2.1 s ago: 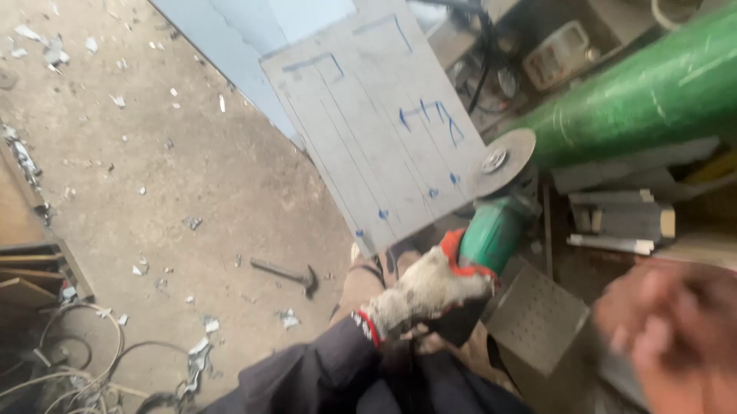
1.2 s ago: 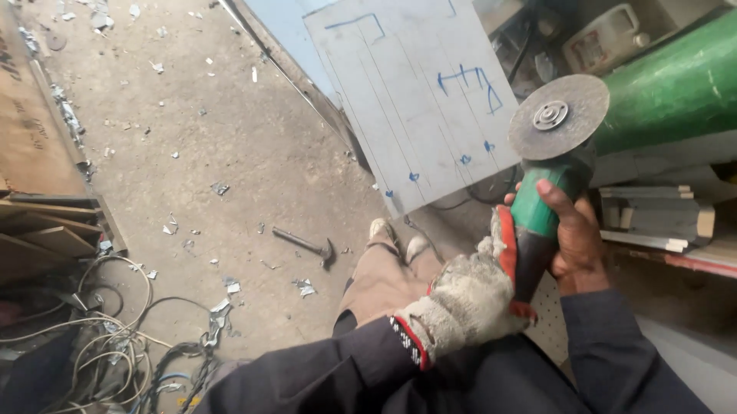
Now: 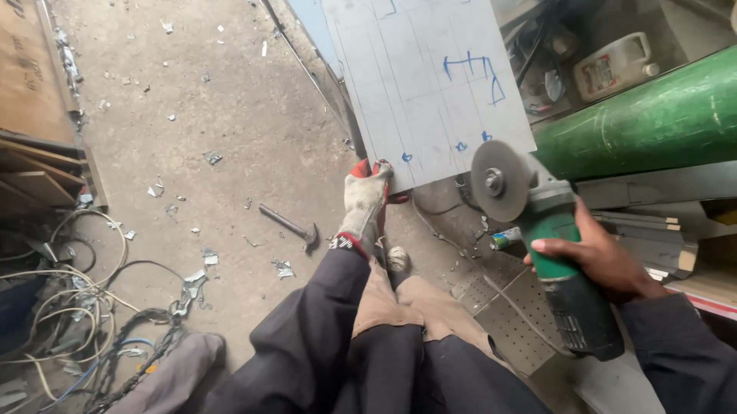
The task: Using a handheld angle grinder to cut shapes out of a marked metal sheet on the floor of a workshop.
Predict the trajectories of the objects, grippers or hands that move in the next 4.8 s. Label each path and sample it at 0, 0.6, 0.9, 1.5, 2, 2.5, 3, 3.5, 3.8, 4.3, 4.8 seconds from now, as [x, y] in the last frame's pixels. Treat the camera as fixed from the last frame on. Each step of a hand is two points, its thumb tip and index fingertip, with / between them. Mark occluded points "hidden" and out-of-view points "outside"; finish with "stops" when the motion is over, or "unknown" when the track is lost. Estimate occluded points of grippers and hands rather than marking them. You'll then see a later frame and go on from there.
green angle grinder: [553, 236] [525, 238] [523, 236] [521, 234] [523, 228] [536, 235] [536, 239] [532, 239] [530, 239] [528, 236] [526, 226]
left hand: [387, 165]/[382, 156] [406, 172]/[402, 164] [402, 170]/[403, 165] [406, 169]/[402, 168] [405, 168]/[404, 168] [408, 173]/[405, 163] [407, 172]/[407, 164] [409, 174]/[399, 165] [409, 171]/[394, 166] [404, 173]/[402, 167] [408, 178]/[408, 167]
right hand: [539, 245]/[550, 196] [508, 246]/[523, 193] [508, 246]/[522, 191] [492, 258]/[511, 191] [500, 243]/[520, 184] [522, 248]/[533, 188] [519, 249]/[533, 189] [515, 249]/[528, 190] [513, 249]/[527, 191] [509, 245]/[527, 187] [510, 235]/[524, 181]

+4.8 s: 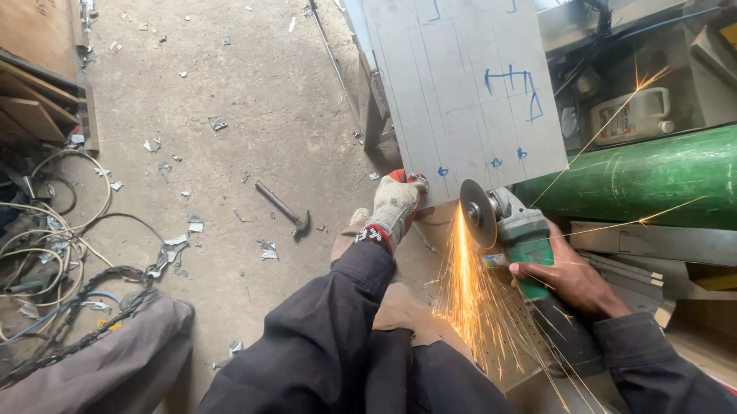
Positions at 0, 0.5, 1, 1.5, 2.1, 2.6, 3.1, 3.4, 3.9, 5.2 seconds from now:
green angle grinder: [532, 258] [529, 259] [530, 253] [533, 250] [532, 245] [531, 244] [530, 245] [529, 233] [530, 228] [525, 211]
right hand: [515, 264]/[536, 212] [513, 267]/[530, 215] [516, 264]/[528, 213] [514, 257]/[532, 208] [513, 255]/[540, 203] [513, 255]/[549, 206] [512, 257]/[537, 202] [511, 242]/[534, 196] [510, 241]/[548, 193] [503, 221]/[550, 175]

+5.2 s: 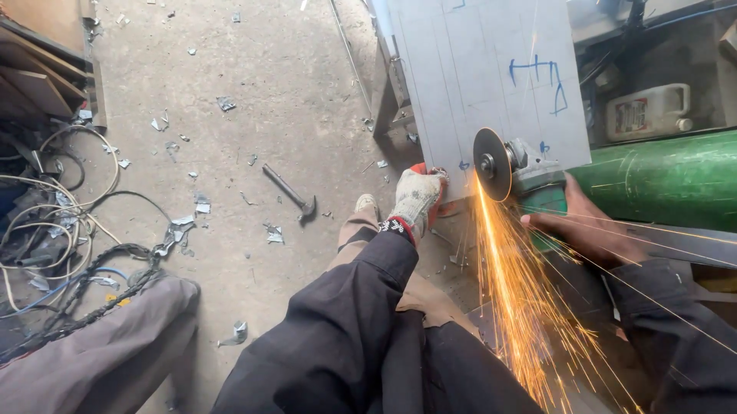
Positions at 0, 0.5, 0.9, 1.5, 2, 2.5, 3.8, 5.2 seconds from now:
green angle grinder: [545, 208] [551, 244] [552, 240] [551, 226] [552, 214] [547, 208] [549, 221] [543, 228]
metal sheet with blue markings: [488, 78] [489, 80] [491, 80] [490, 80] [490, 81] [488, 83] [487, 83] [483, 92]
left hand: [444, 180]/[443, 165] [441, 181]/[443, 167] [440, 182]/[447, 172] [442, 176]/[444, 168] [445, 178]/[447, 172] [444, 188]/[446, 171] [440, 183]/[441, 180] [441, 191]/[442, 182]
right hand: [524, 217]/[572, 172] [534, 253]/[549, 208] [534, 251]/[569, 198] [537, 240]/[573, 186] [534, 226]/[578, 175] [530, 219]/[570, 163] [531, 233]/[577, 185] [523, 238]/[567, 189]

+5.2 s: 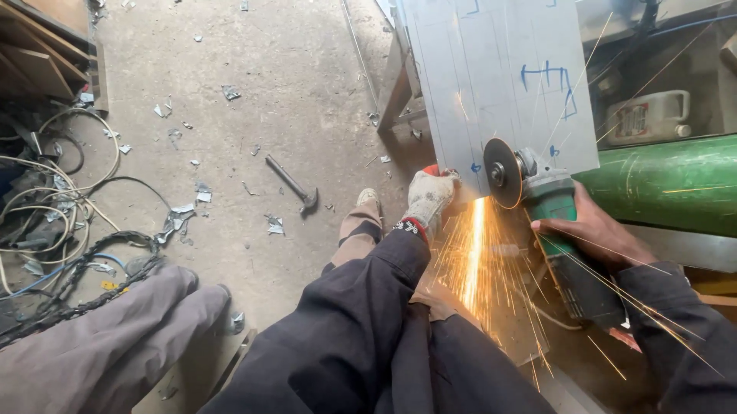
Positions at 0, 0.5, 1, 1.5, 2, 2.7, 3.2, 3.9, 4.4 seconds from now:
green angle grinder: [554, 215] [552, 216] [554, 202] [551, 189] [555, 211] [554, 198] [551, 202] [563, 223] [554, 222]
metal sheet with blue markings: [500, 82] [501, 82] [500, 84] [499, 86] [501, 88] [501, 89] [499, 90] [498, 111] [498, 113]
left hand: [453, 179]/[453, 170] [456, 181]/[454, 169] [452, 180]/[454, 175] [456, 183]/[456, 174] [461, 189]/[460, 178] [452, 172]/[457, 171] [454, 178]/[452, 171] [451, 196]/[458, 198] [452, 198]/[457, 193]
right hand: [536, 224]/[578, 179] [529, 224]/[574, 181] [536, 210]/[586, 166] [530, 198]/[580, 153] [536, 218]/[562, 176] [535, 205]/[578, 164] [526, 209]/[579, 164] [542, 233]/[578, 180] [534, 230]/[562, 181]

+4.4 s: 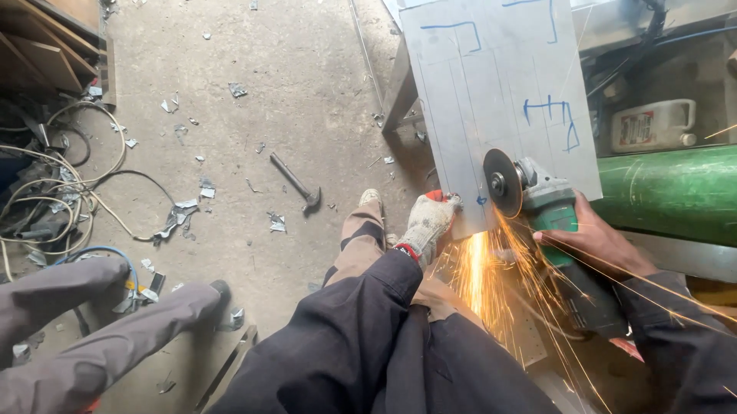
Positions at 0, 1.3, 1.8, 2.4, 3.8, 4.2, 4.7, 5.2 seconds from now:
green angle grinder: [556, 225] [548, 221] [550, 209] [548, 197] [548, 206] [565, 219] [567, 216] [554, 208]
metal sheet with blue markings: [502, 116] [500, 117] [501, 118] [502, 119] [501, 129] [506, 133] stops
left hand: [454, 200]/[459, 195] [455, 200]/[444, 191] [454, 205]/[455, 188] [453, 210]/[456, 202] [454, 211]/[459, 201] [460, 193]/[444, 192] [455, 183]/[455, 174] [456, 187]/[459, 171]
right hand: [536, 233]/[564, 185] [531, 227]/[549, 186] [530, 217]/[574, 166] [528, 204]/[574, 158] [528, 216]/[578, 166] [550, 224]/[571, 174] [550, 226]/[576, 166] [539, 216]/[566, 159]

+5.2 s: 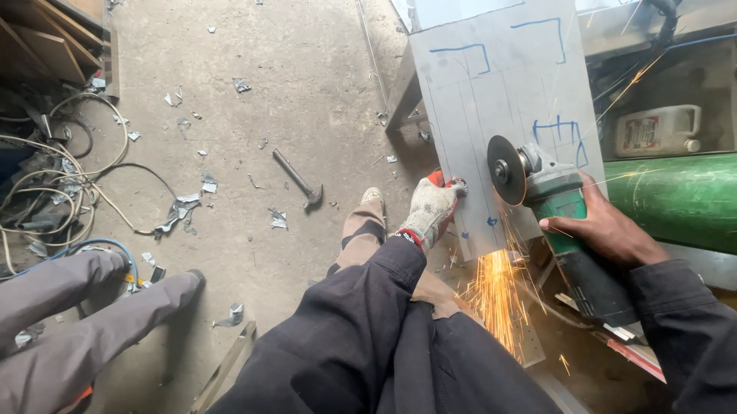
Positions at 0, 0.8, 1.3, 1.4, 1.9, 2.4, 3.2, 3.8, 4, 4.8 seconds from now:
green angle grinder: [561, 213] [557, 211] [556, 198] [555, 196] [555, 192] [553, 214] [554, 193] [553, 222] [562, 234] [557, 245]
metal sheet with blue markings: [511, 139] [510, 140] [511, 141] [510, 140] [510, 140] [511, 144] [510, 147] [508, 169] [511, 186] [511, 185]
left hand: [461, 189]/[464, 173] [459, 189]/[460, 176] [460, 191]/[464, 176] [460, 191]/[463, 176] [459, 189]/[460, 179] [462, 191]/[464, 184] [462, 195]/[461, 183] [461, 216]/[462, 207] [460, 229]/[456, 226] [463, 233]/[464, 218]
right hand: [545, 221]/[573, 165] [539, 219]/[575, 167] [538, 207]/[578, 154] [538, 204]/[577, 149] [535, 201]/[576, 144] [536, 224]/[573, 167] [535, 205]/[577, 148] [535, 233]/[562, 174] [544, 245]/[564, 185] [540, 256]/[572, 196]

